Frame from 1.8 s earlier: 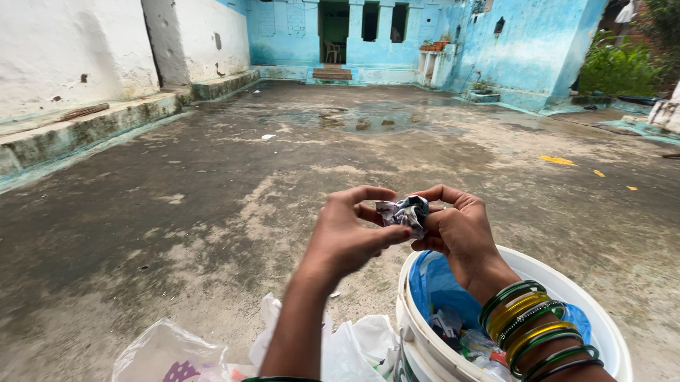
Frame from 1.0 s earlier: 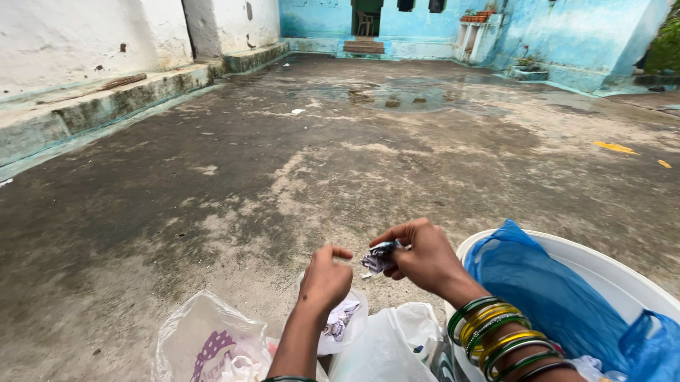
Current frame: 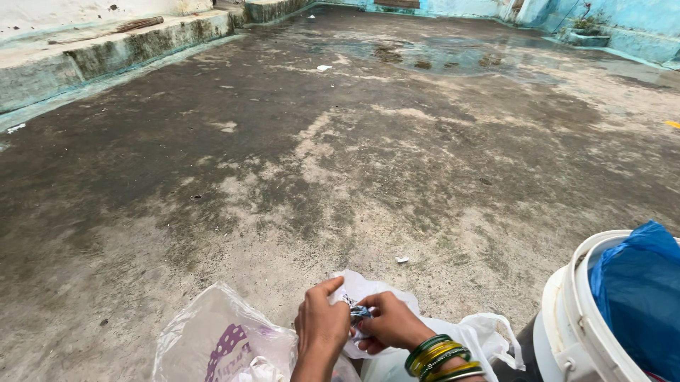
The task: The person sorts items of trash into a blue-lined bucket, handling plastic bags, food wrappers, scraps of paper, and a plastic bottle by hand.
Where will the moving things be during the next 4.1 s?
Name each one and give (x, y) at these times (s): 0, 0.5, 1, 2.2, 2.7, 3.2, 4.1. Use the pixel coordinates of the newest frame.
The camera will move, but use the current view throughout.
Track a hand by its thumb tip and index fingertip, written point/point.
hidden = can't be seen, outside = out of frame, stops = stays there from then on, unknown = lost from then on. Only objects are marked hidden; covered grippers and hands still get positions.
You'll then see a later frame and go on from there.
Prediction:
crumpled printed paper scrap: (358, 313) (372, 280) hidden (379, 293) stops
left hand: (336, 307)/(335, 281) (334, 310)/(334, 277) (403, 248)/(394, 235) outside outside outside outside
right hand: (362, 324)/(356, 315) (387, 282)/(387, 271) (404, 246)/(390, 238) outside outside outside outside

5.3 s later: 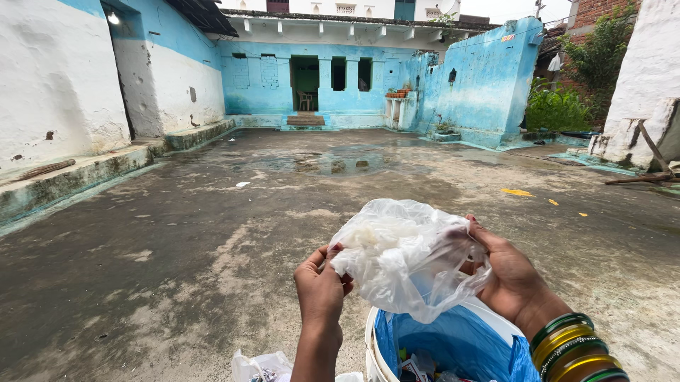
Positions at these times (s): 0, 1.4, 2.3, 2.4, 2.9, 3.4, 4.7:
thin crumpled white plastic bag: (407, 258) (402, 266) (422, 255) (432, 255) (336, 269) (231, 352) hidden
left hand: (338, 244)/(349, 248) (384, 249)/(377, 244) (397, 263)/(393, 237) (387, 251)/(385, 225) (329, 275)/(325, 256) (209, 368)/(186, 347) outside
right hand: (473, 219)/(453, 228) (412, 261)/(400, 235) (422, 254)/(409, 224) (425, 249)/(416, 226) (355, 272)/(337, 248) (249, 341)/(238, 336) outside

